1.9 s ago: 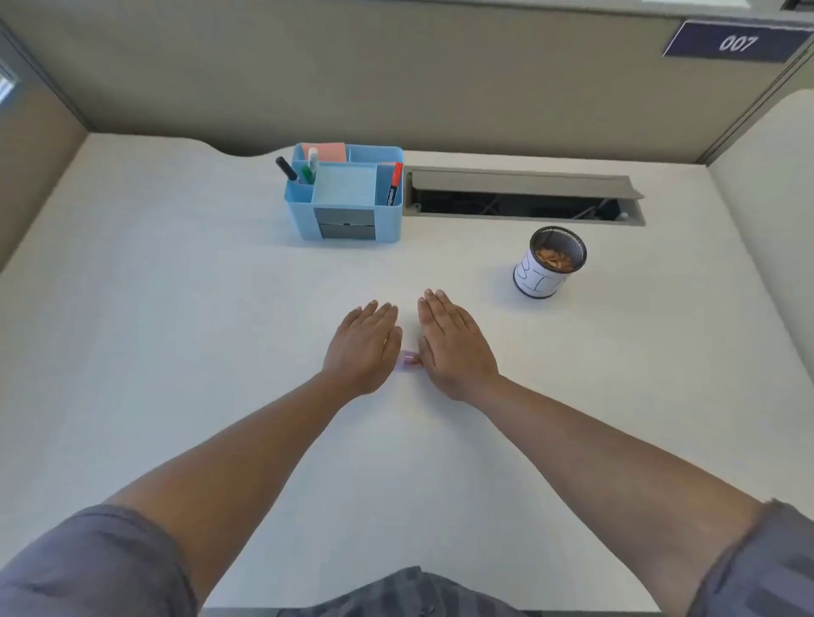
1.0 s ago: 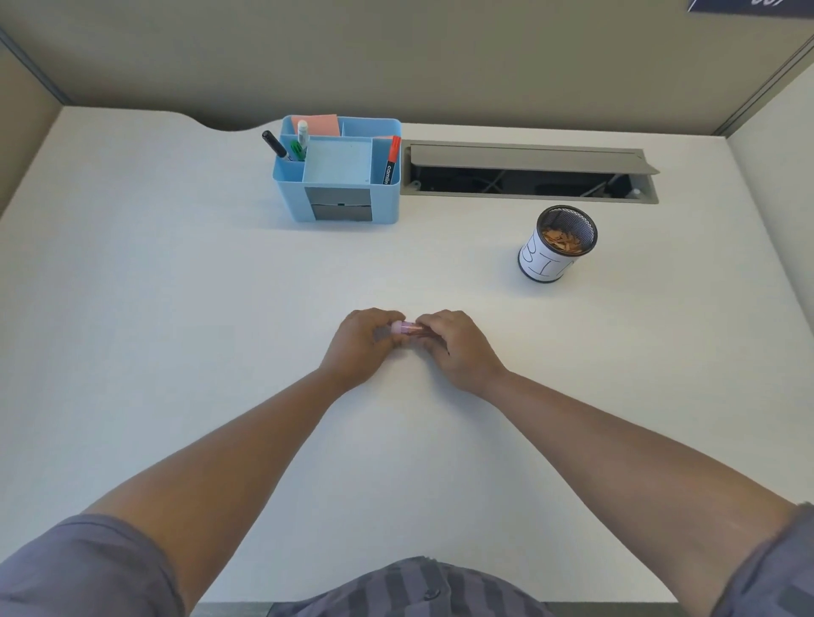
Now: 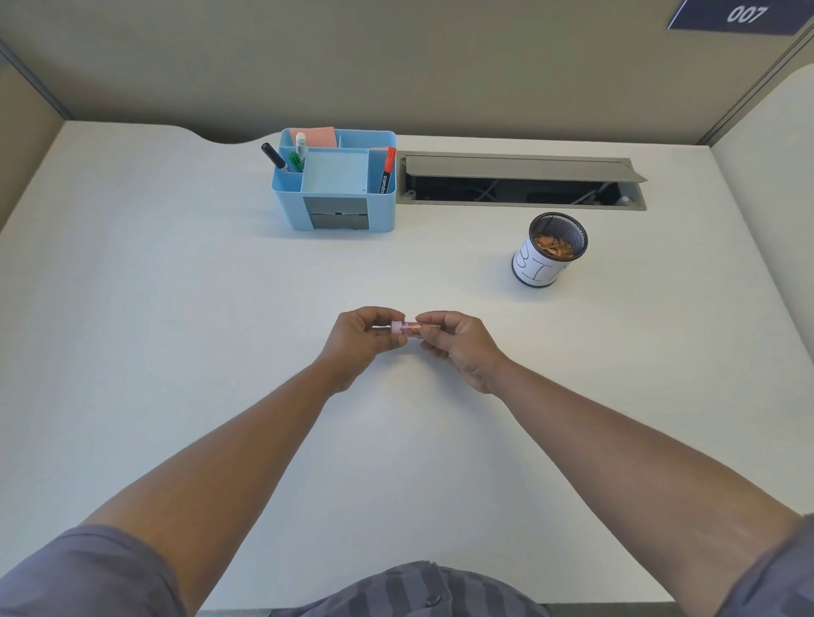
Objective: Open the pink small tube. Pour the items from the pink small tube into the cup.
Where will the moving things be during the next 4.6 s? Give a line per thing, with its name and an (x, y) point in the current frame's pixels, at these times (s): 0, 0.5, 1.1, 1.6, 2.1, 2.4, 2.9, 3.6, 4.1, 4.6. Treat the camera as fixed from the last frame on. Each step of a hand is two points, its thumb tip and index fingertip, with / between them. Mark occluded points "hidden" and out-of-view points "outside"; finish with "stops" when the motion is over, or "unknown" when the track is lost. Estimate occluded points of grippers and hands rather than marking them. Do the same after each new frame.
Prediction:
small translucent pink tube: (415, 328) (413, 331) (413, 333) (415, 334) (444, 309) (508, 259) (576, 235) (575, 231) (568, 225) (566, 225)
small pink tube cap: (397, 327) (396, 330) (397, 329) (393, 323) (401, 319) (419, 308) (445, 293) stops
left hand: (403, 344)/(402, 323) (404, 346)/(402, 325) (403, 342)/(402, 323) (398, 332)/(396, 319) (404, 324)/(403, 318) (424, 312)/(422, 308) (450, 292)/(443, 291) stops
right hand: (417, 333)/(416, 325) (418, 337)/(418, 328) (417, 339)/(415, 333) (420, 345)/(414, 337) (438, 330)/(439, 317) (503, 279)/(505, 267) (580, 250)/(575, 240) (582, 235)/(585, 224) (577, 227)/(574, 213) (576, 222)/(575, 209)

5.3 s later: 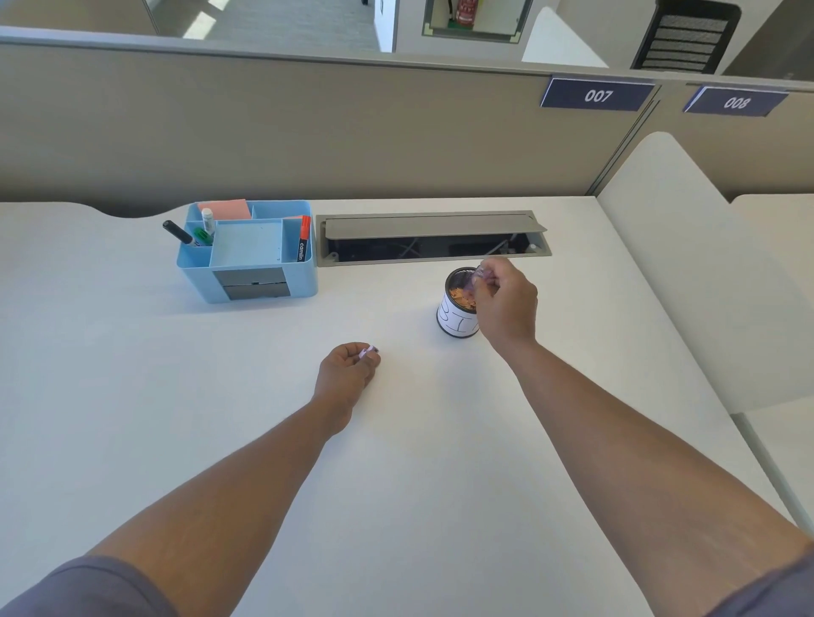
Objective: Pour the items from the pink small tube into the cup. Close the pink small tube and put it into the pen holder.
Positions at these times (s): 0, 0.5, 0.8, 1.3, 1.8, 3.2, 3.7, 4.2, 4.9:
small translucent pink tube: (476, 281) (476, 278) (476, 280) (474, 286) (345, 389) (335, 399) (326, 403) (296, 316) (245, 245)
small pink tube cap: (368, 352) (368, 352) (367, 352) (364, 357) (313, 389) (315, 397) (312, 395) (276, 313) (226, 247)
left hand: (374, 353)/(371, 352) (374, 353)/(371, 352) (374, 353)/(371, 352) (368, 360)/(366, 358) (312, 390)/(307, 387) (312, 404)/(314, 391) (299, 395)/(308, 381) (267, 378)/(271, 347) (258, 340)/(255, 317)
right hand: (485, 278)/(482, 265) (486, 278)/(492, 255) (485, 287)/(482, 274) (482, 299)/(487, 292) (364, 391)/(364, 383) (352, 401)/(350, 395) (337, 418)/(346, 410) (309, 323)/(306, 319) (261, 249)/(257, 244)

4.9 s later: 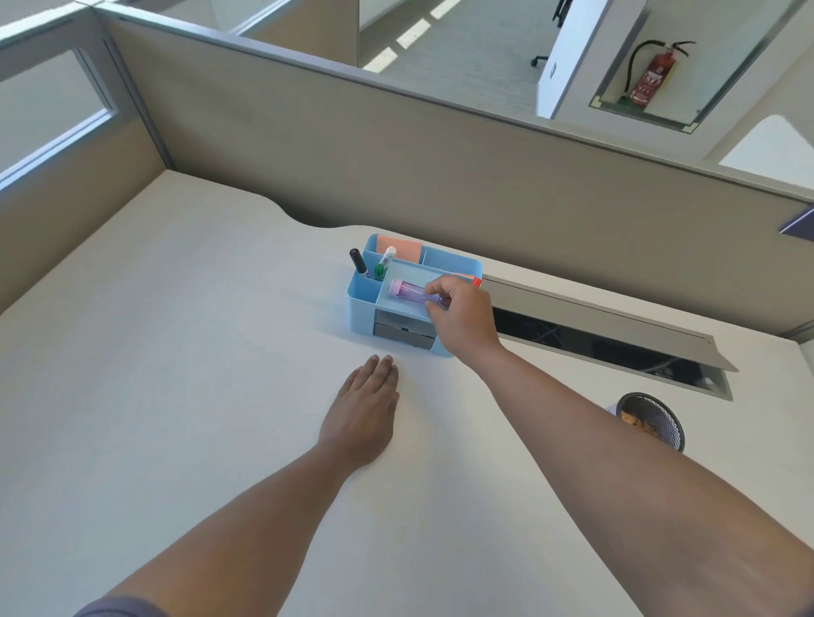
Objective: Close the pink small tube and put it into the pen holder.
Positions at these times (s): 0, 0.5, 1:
left hand: (390, 389)/(391, 361) (391, 390)/(391, 360) (391, 413)/(393, 380)
right hand: (429, 301)/(426, 294) (425, 302)/(424, 285) (439, 416)/(448, 375)

